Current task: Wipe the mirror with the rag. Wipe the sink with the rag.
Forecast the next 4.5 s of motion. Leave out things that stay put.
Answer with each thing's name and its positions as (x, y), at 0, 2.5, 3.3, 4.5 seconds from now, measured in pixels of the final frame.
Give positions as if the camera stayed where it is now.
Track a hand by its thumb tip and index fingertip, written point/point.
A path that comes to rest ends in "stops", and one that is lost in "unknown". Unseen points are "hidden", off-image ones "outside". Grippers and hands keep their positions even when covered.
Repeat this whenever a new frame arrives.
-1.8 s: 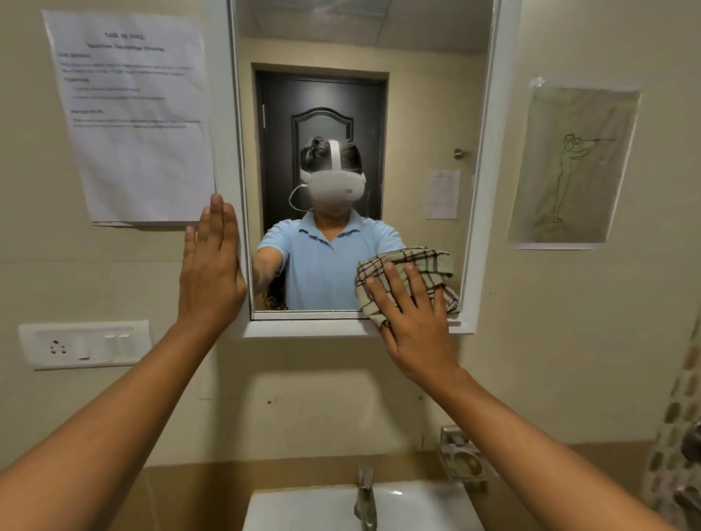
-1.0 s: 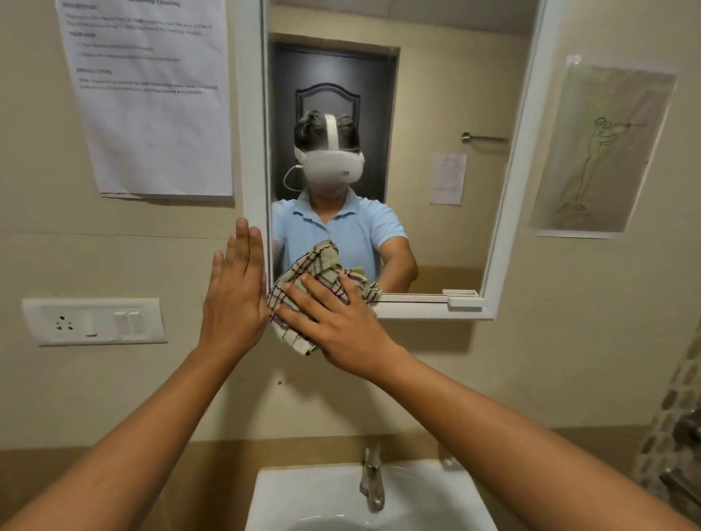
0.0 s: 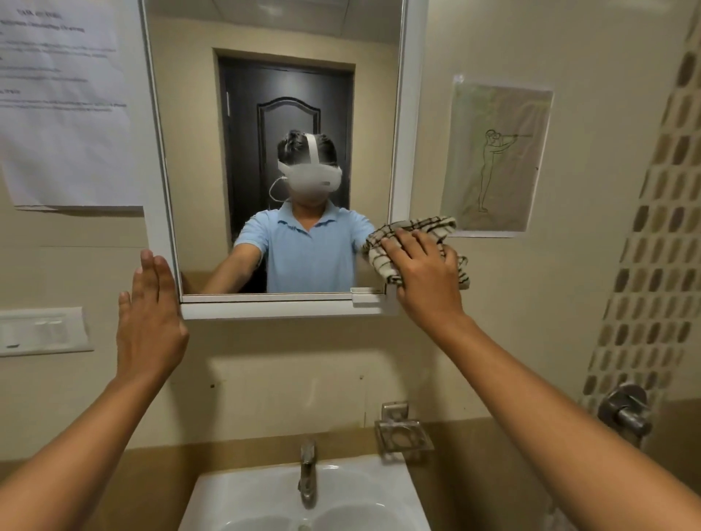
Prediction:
light green plaid rag: (416, 254) hidden (350, 480) (376, 482)

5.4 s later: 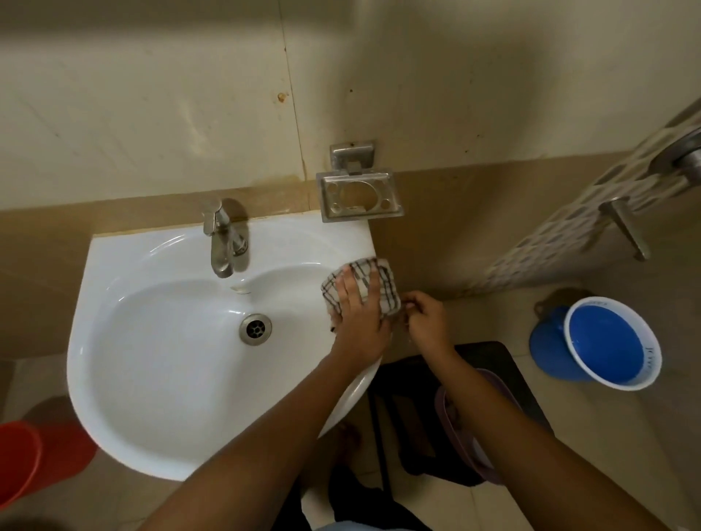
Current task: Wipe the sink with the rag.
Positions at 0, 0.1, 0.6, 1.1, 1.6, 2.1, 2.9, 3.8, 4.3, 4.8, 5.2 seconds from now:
light green plaid rag: (360, 291) (357, 281) (347, 377) (192, 452) (257, 442) (233, 457) (183, 453) (310, 362) (308, 343) (201, 340) (145, 328)
left hand: (390, 312)/(372, 268) (392, 296)/(366, 254) (359, 409)/(374, 357) (206, 479)/(230, 424) (278, 472)/(283, 412) (84, 434)/(71, 408) (72, 379)/(76, 374) (72, 371)/(74, 372) (67, 376)/(72, 372) (73, 374)/(79, 370) (72, 376)/(77, 366)
right hand: (408, 308)/(392, 304) (409, 309)/(393, 304) (396, 320)/(386, 312) (291, 402)/(286, 379) (291, 398)/(282, 382) (220, 452)/(247, 420) (135, 492)/(171, 420) (295, 374)/(285, 343) (276, 374)/(287, 332) (170, 342)/(206, 310) (118, 315)/(168, 299)

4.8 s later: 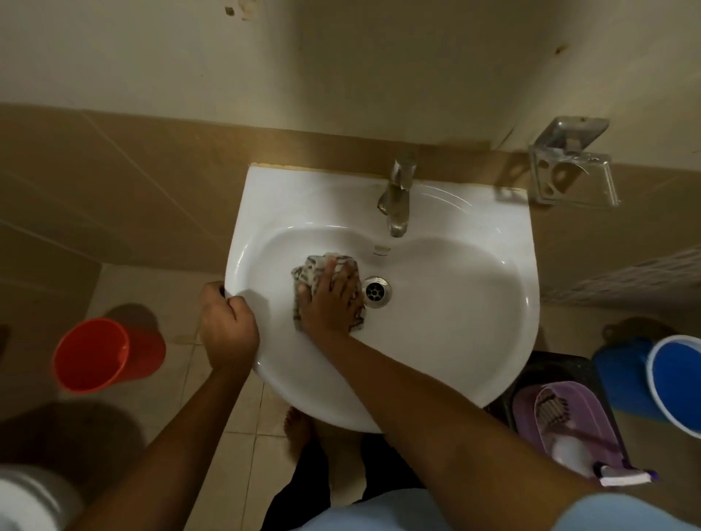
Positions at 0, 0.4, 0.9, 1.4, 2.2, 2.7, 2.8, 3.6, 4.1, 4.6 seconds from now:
light green plaid rag: (328, 290) (284, 267) (381, 330) (411, 261) (460, 200) (384, 244) (360, 235) (259, 204) (241, 247) (238, 310)
left hand: (234, 297)/(233, 294) (229, 298)/(232, 290) (227, 299)/(227, 289) (226, 296)/(226, 288) (228, 296)/(228, 293) (231, 297)/(233, 293) (230, 297)/(233, 294) (227, 295)/(234, 294) (224, 304)/(229, 300) (183, 344)/(195, 336)
right hand: (301, 285)/(334, 262) (266, 248)/(305, 242) (367, 347)/(355, 321) (403, 269)/(396, 270) (463, 218)/(475, 172) (374, 267)/(373, 229) (350, 259)/(344, 222) (234, 224)/(233, 190) (226, 280)/(220, 259) (224, 352)/(221, 324)

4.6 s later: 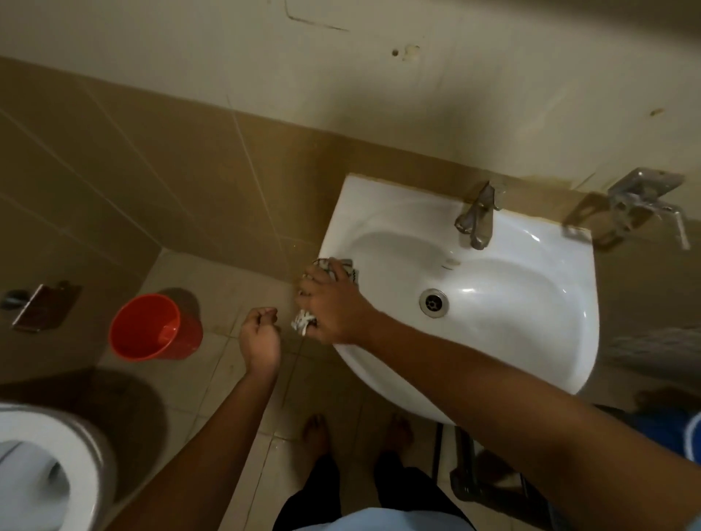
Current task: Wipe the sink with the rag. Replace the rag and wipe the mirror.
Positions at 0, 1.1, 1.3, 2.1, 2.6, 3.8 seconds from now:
light green plaid rag: (323, 293) (618, 398) (610, 368) (545, 511) (557, 497) outside
left hand: (268, 316)/(278, 311) (338, 330)/(330, 318) (341, 338)/(330, 321) (522, 425)/(539, 435) (553, 447)/(550, 447) outside
right hand: (307, 328)/(305, 304) (610, 414)/(596, 381) (589, 365)/(595, 336) (592, 476)/(511, 423) (551, 499)/(552, 445) outside

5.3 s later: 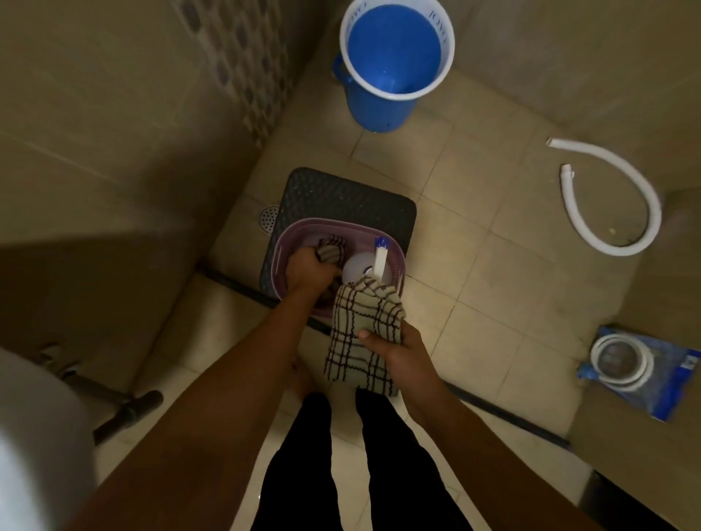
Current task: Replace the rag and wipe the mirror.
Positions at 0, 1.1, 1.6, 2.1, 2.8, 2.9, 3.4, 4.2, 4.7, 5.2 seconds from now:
light green plaid rag: (365, 334) (315, 267) (316, 265) (322, 263) stops
purple and brown checked rag: (329, 257) (249, 320) (256, 317) (205, 341) hidden hidden hidden outside outside hidden
left hand: (336, 268)/(325, 260) (268, 321)/(252, 304) (274, 316)/(260, 296) (166, 301)/(215, 304) unknown
right hand: (360, 330)/(366, 313) (315, 265)/(313, 260) (304, 278)/(329, 252) (201, 342)/(218, 293) unknown

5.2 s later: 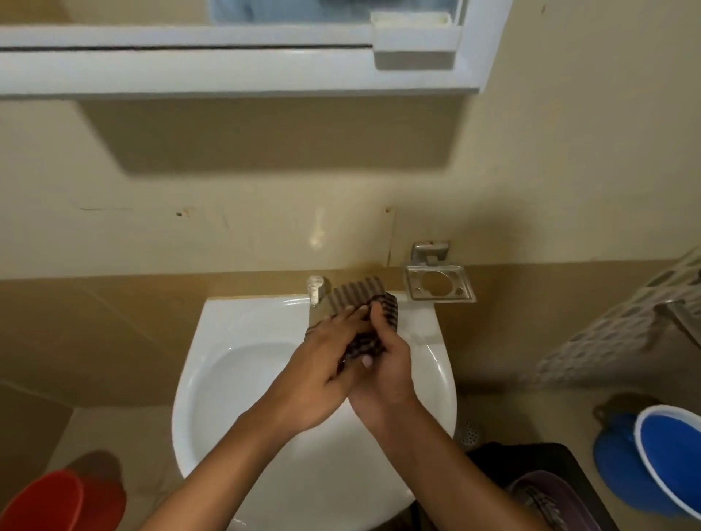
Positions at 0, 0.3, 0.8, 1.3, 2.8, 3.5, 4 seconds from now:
purple and brown checked rag: (363, 317) (308, 247) hidden hidden hidden hidden hidden
left hand: (368, 355)/(386, 318) (290, 298)/(291, 195) unknown
right hand: (373, 305)/(341, 305) (286, 261)/(274, 221) unknown

